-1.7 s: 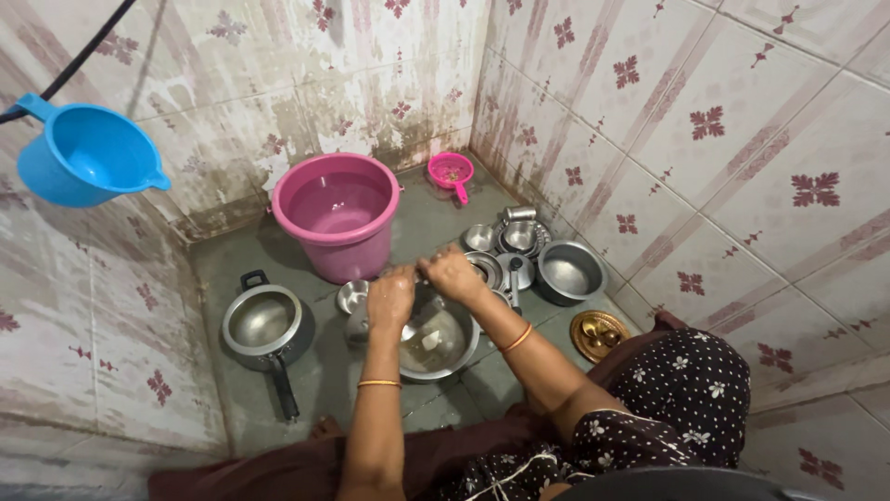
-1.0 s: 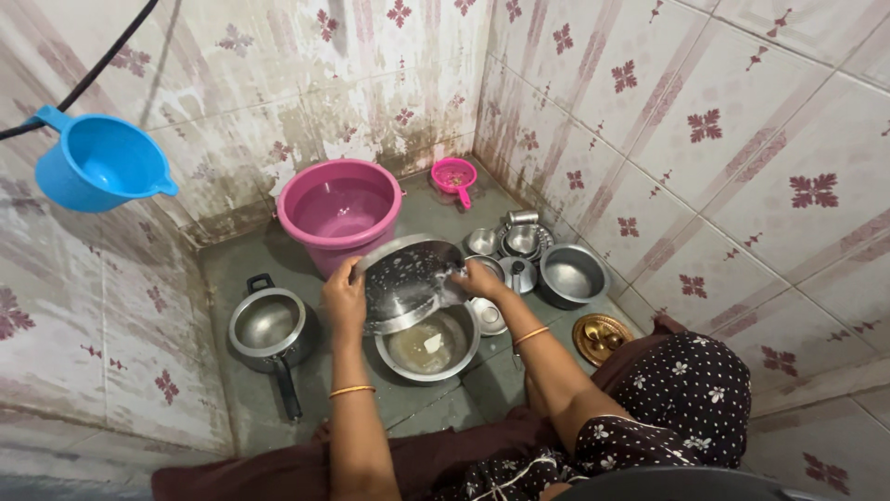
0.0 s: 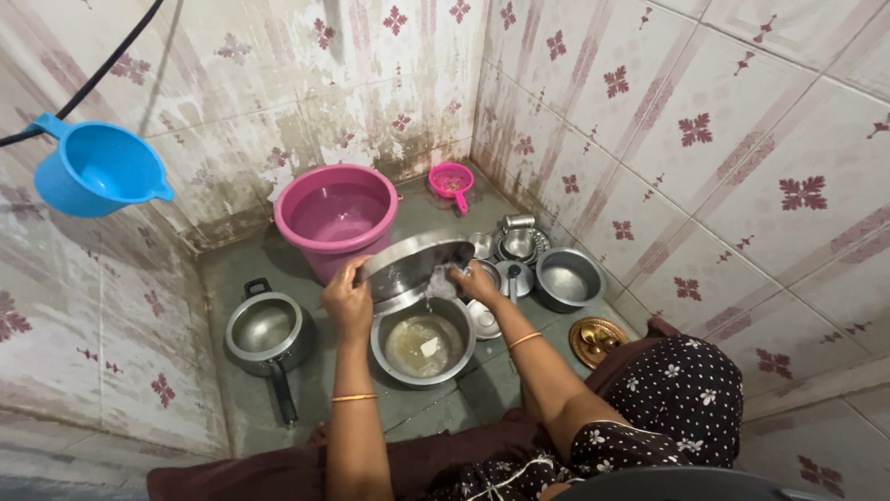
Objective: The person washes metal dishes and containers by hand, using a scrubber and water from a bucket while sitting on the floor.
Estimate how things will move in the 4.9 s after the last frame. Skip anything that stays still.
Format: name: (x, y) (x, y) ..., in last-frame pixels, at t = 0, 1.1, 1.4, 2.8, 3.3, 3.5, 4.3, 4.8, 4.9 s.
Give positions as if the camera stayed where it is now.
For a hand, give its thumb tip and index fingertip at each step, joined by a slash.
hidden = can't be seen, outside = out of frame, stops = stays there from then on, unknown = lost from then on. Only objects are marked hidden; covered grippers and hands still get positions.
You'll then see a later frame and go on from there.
large round steel plate: (409, 273) (395, 283) (383, 304) (403, 321) (401, 318) (403, 317) (401, 315) (419, 317) (419, 315)
small white scrubber: (441, 284) (452, 288) (455, 289) (390, 342) (418, 298) (407, 338) (410, 317) (415, 265) (418, 269)
left hand: (366, 272)/(364, 257) (338, 278)/(342, 268) (351, 315)/(344, 304) (350, 309)/(375, 305) (369, 301)/(369, 298) (368, 301)/(370, 297) (361, 300)/(366, 297) (420, 308)/(417, 288) (425, 309)/(425, 290)
right hand: (446, 269)/(452, 270) (447, 273)/(444, 261) (449, 286)/(455, 269) (390, 364)/(383, 334) (414, 299)/(425, 278) (405, 346)/(409, 317) (404, 319)/(419, 297) (416, 261)/(410, 254) (418, 262)/(416, 263)

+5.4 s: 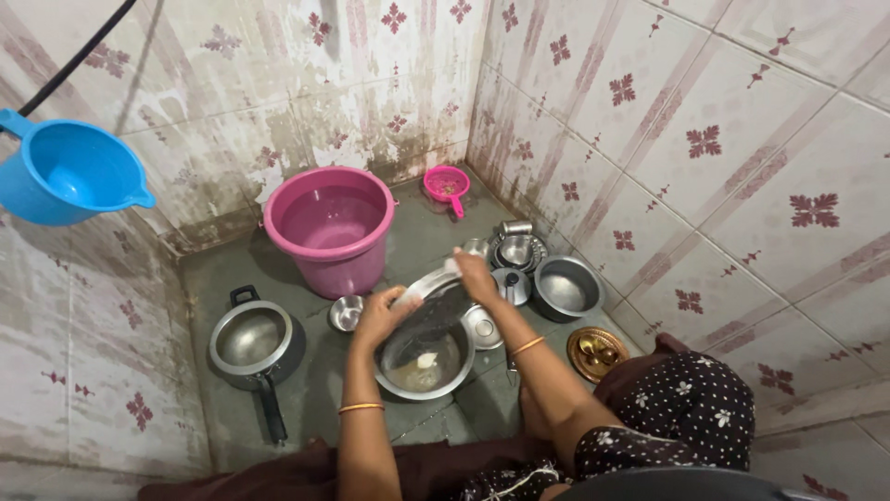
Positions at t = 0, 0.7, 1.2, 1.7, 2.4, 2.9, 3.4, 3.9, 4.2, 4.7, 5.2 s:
large round steel plate: (427, 310) (392, 312) (395, 312) (399, 311) (382, 267) (431, 257) (505, 222) (566, 214) (579, 203) (557, 201) (480, 206)
small white scrubber: (452, 264) (400, 294) (425, 273) (422, 271) (449, 281) (470, 239) (547, 218) (610, 225) (618, 223) (589, 218) (511, 214)
pressure cooker with black handle: (254, 344) (254, 344) (254, 344) (254, 344) (254, 344) (262, 327) (240, 305) (342, 184) (459, 185) (434, 215) (428, 226)
left hand: (418, 302)/(413, 297) (369, 281)/(370, 303) (335, 280)/(345, 296) (339, 276)/(357, 301) (333, 303)/(343, 282) (288, 381)/(268, 389) (289, 344)/(277, 364) (364, 275)/(347, 279) (440, 252)/(419, 249) (433, 257)/(418, 260) (434, 258)/(417, 255)
right hand: (458, 253)/(453, 260) (396, 295)/(412, 291) (420, 267)/(433, 280) (421, 268)/(427, 281) (462, 251)/(432, 249) (454, 237)/(467, 241) (532, 207)/(542, 220) (597, 208)/(600, 222) (608, 205)/(612, 218) (573, 208)/(583, 212) (494, 214)/(506, 209)

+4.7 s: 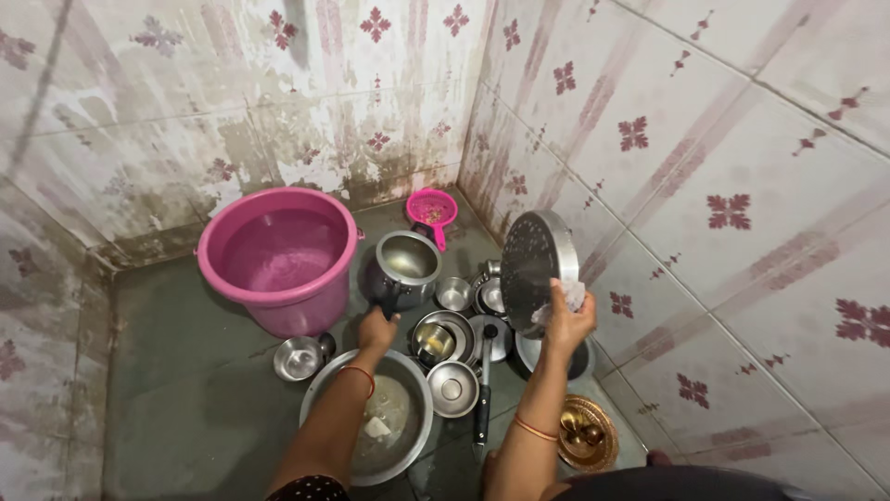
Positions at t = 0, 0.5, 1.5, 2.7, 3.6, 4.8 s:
large round steel plate: (538, 271) (447, 271) (222, 399) (175, 416) (177, 363) (191, 410)
small white scrubber: (573, 295) (481, 284) (295, 400) hidden (250, 454) hidden
left hand: (400, 313)/(384, 314) (402, 314)/(384, 307) (172, 445)/(142, 444) (168, 464)/(125, 481) (150, 413)/(113, 422) (167, 452)/(127, 453)
right hand: (555, 282)/(568, 287) (462, 284)/(477, 277) (315, 406)/(290, 398) (383, 381)/(392, 361) (253, 456)/(251, 448) outside

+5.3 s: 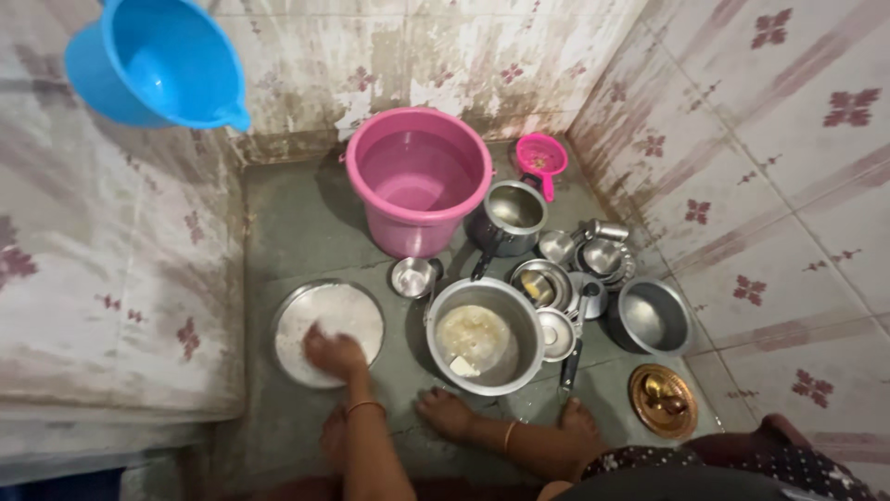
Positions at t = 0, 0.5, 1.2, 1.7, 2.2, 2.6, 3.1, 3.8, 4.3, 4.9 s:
small white scrubber: hidden (461, 358) (481, 346) (476, 356) (480, 346) (484, 345) hidden hidden (449, 322) (456, 324)
small steel bowl: (412, 277) (412, 277) (392, 283) (358, 326) stops
steel spoon: (435, 276) (435, 276) (425, 273) (338, 289) (345, 349) (368, 340) stops
small round steel lid: (552, 335) (552, 335) (552, 335) (552, 335) (552, 335) (552, 335) (559, 338) (546, 312) (443, 308) (456, 318)
left hand: (337, 335)/(317, 323) (435, 293)/(440, 281) (419, 284)/(418, 281) (338, 307)/(333, 307) (363, 364)/(331, 360) (382, 359)/(370, 358) (471, 300)/(466, 294) (506, 318)/(486, 298) (414, 292)/(438, 272) (430, 297)/(458, 280)
right hand: (430, 419)/(420, 406) (470, 364)/(457, 351) (484, 354)/(482, 334) (475, 359)/(472, 352) (483, 350)/(485, 323) (479, 344)/(475, 334) (543, 346)/(548, 329) (560, 316)/(558, 298) (451, 339)/(445, 314) (461, 336)/(454, 319)

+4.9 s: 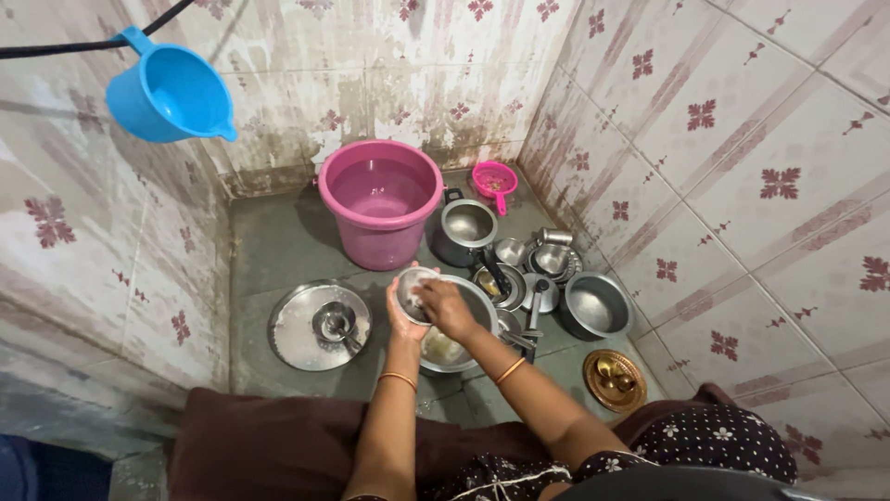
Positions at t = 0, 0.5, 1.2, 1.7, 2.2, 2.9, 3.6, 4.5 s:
small white scrubber: (416, 296) (414, 299) (417, 289) (425, 283) (417, 285) (422, 291) (451, 262) (468, 298)
small round steel lid: (417, 295) (413, 293) (418, 292) (420, 292) (423, 290) (414, 288) (443, 284) (452, 304)
left hand: (393, 279)/(417, 264) (388, 279)/(411, 262) (393, 278)/(416, 261) (395, 274)/(420, 263) (395, 271)/(420, 261) (387, 272)/(413, 260) (439, 283)/(439, 274) (451, 292)/(450, 285)
right hand: (421, 306)/(413, 291) (421, 309)/(414, 298) (412, 329)/(414, 286) (416, 332)/(419, 288) (405, 330)/(411, 286) (412, 334)/(412, 291) (448, 274)/(458, 245) (458, 306)/(463, 299)

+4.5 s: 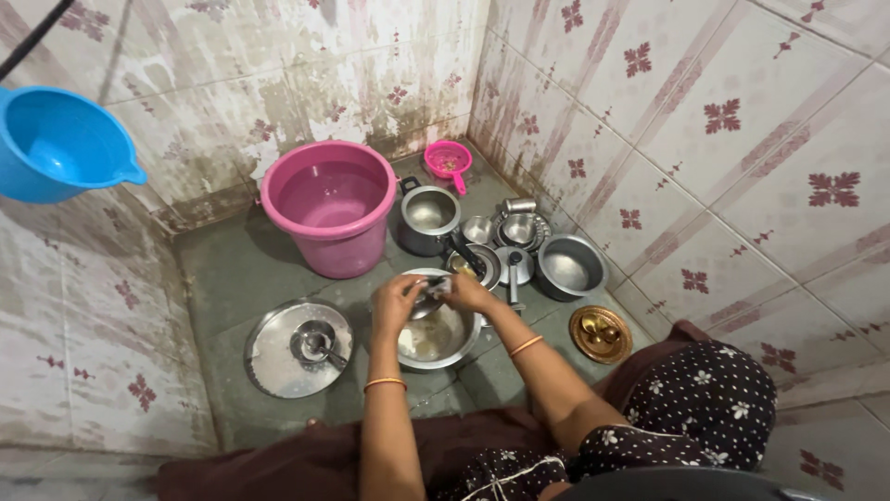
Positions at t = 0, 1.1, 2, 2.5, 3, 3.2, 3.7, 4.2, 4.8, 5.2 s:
small white scrubber: (441, 287) (439, 287) (400, 298) hidden hidden hidden (440, 273) (440, 266) (425, 265) (452, 280)
small round steel lid: (426, 296) (426, 301) (396, 295) (384, 298) (413, 278) (420, 280) (438, 286) (433, 288) stops
left hand: (421, 285)/(419, 279) (425, 287)/(424, 280) (391, 269)/(407, 248) (379, 268)/(389, 247) (385, 269)/(407, 250) (404, 265)/(425, 256) (423, 268)/(440, 268) (413, 265)/(420, 284) (414, 264)/(422, 281) (409, 263)/(414, 272)
right hand: (432, 297)/(436, 289) (433, 295)/(440, 291) (396, 302)/(394, 276) (394, 298)/(381, 275) (418, 264)/(414, 248) (415, 274)/(412, 252) (457, 244)/(455, 243) (441, 246)/(435, 238) (425, 274)/(420, 257) (443, 261)/(441, 248)

